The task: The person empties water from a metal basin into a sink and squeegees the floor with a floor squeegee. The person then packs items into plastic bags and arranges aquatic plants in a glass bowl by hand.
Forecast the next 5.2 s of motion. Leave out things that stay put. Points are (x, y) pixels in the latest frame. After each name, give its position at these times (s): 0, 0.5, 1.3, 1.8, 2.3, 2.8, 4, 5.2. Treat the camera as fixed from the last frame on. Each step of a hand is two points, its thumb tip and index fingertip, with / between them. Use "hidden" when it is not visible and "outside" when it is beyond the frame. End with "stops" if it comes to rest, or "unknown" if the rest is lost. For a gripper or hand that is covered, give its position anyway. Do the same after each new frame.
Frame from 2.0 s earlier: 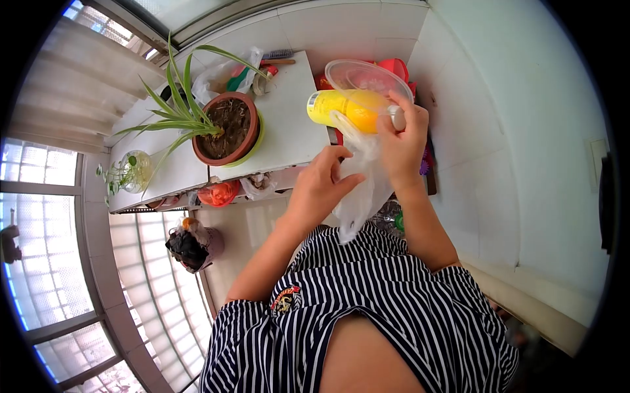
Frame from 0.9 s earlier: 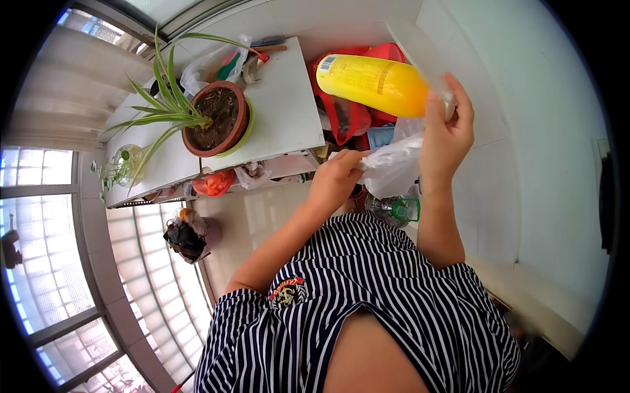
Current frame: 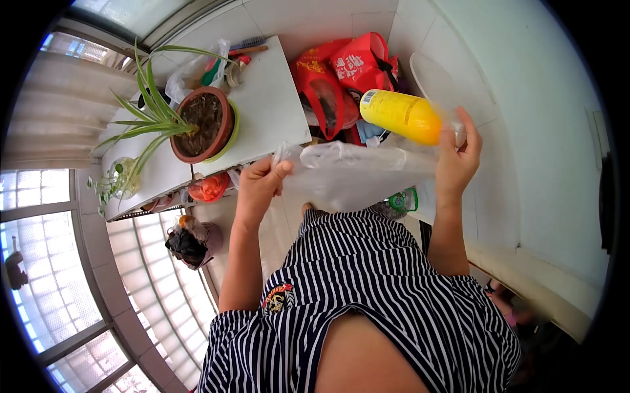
yellow plastic bottle: (408, 117) (429, 125) (426, 136) (383, 149) (341, 168) (312, 169) hidden (309, 185)
clear round plastic lid: (436, 88) (439, 105) (474, 112) (373, 152) (351, 167) hidden hidden hidden
translucent white plastic bag: (354, 175) (371, 158) (359, 171) (346, 164) (334, 175) (330, 172) (262, 180) (290, 186)
left hand: (289, 165)/(288, 174) (315, 181)/(298, 157) (356, 182)/(314, 131) (348, 185)/(302, 134) (356, 205)/(322, 145) (329, 226)/(301, 152) (286, 176)/(294, 187) (292, 179)/(277, 168)
right hand: (446, 130)/(458, 112) (459, 140)/(467, 122) (493, 138)/(496, 117) (379, 179)/(371, 159) (370, 168)/(368, 160) (307, 199)/(288, 199) (287, 183)/(271, 174) (314, 122)/(310, 134)

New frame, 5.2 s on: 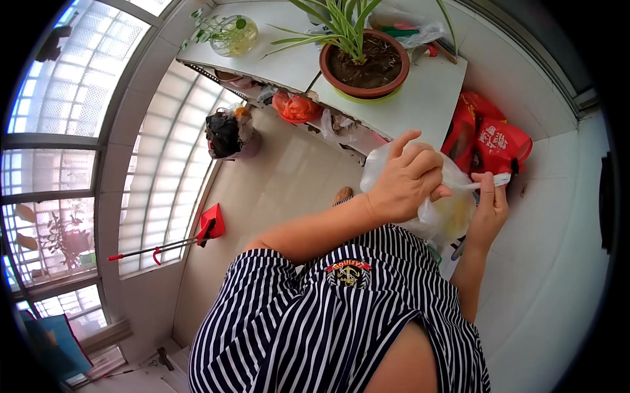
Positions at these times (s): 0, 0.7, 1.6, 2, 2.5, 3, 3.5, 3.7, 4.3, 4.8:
yellow plastic bottle: (443, 211) (417, 164) (265, 203) (235, 234) (240, 245) (325, 233) hidden hidden hidden hidden
translucent white plastic bag: (428, 196) (413, 166) (318, 188) (299, 199) (298, 208) (343, 198) (558, 133) (535, 142) (536, 157) (536, 157)
left hand: (445, 198)/(438, 177) (421, 214)/(427, 201) (280, 243)/(274, 241) (230, 255)/(223, 250) (244, 279)/(234, 275) (276, 252)/(274, 238) (286, 274)/(287, 265) (286, 289)/(284, 282) (272, 326)/(273, 323) (248, 334)/(254, 324)
right hand: (485, 175)/(471, 176) (410, 216)/(413, 201) (281, 230)/(277, 217) (247, 255)/(247, 243) (269, 251)/(269, 248) (357, 248)/(351, 240) (584, 174)/(585, 161) (553, 141)/(552, 130) (372, 271)/(369, 260) (320, 271)/(317, 272)

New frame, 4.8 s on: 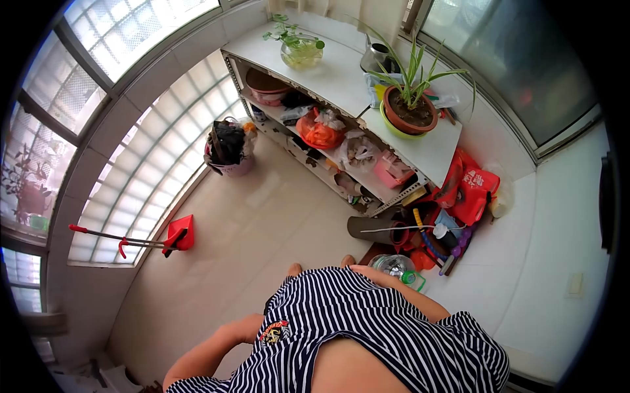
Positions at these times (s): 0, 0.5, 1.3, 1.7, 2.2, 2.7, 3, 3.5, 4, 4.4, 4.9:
single-leaf pennywort sprig: hidden hidden hidden hidden hidden (297, 32) (292, 32) (304, 16) (320, 17) (324, 24) (330, 34)
left hand: (273, 339)/(277, 328) (237, 327)/(245, 317) (240, 228)/(247, 226) (205, 151)/(210, 154) (206, 127)/(212, 130) (220, 104)/(227, 110) (221, 111)/(228, 116) (239, 56)/(242, 58) (293, 23)/(301, 24) (303, 33)/(303, 38) (312, 49)/(314, 53)
right hand: (351, 270)/(344, 273) (327, 255)/(324, 251) (326, 71)/(329, 73) (314, 24)/(315, 24) (319, 39)/(318, 39) (306, 33)/(308, 34) (297, 34)/(294, 33) (303, 25)/(306, 26) (311, 25)/(315, 26) (313, 30)/(316, 28) (315, 33)/(319, 33)

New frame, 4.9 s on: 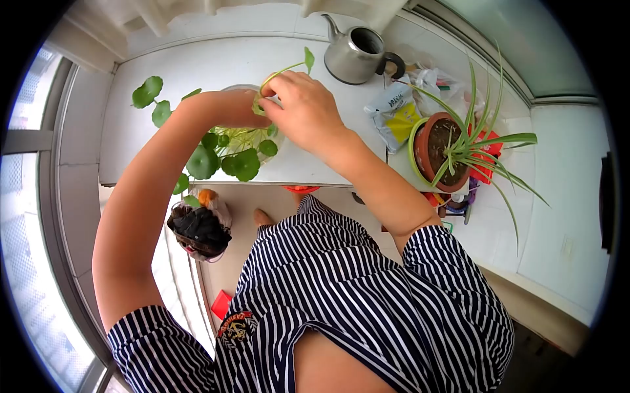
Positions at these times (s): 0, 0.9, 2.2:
single-leaf pennywort sprig: (283, 70) (240, 70) (216, 74)
left hand: (268, 123)/(265, 116) (239, 134)/(243, 129) (233, 128)/(239, 124)
right hand: (266, 100)/(273, 94) (259, 93)/(258, 91) (228, 96)/(232, 92)

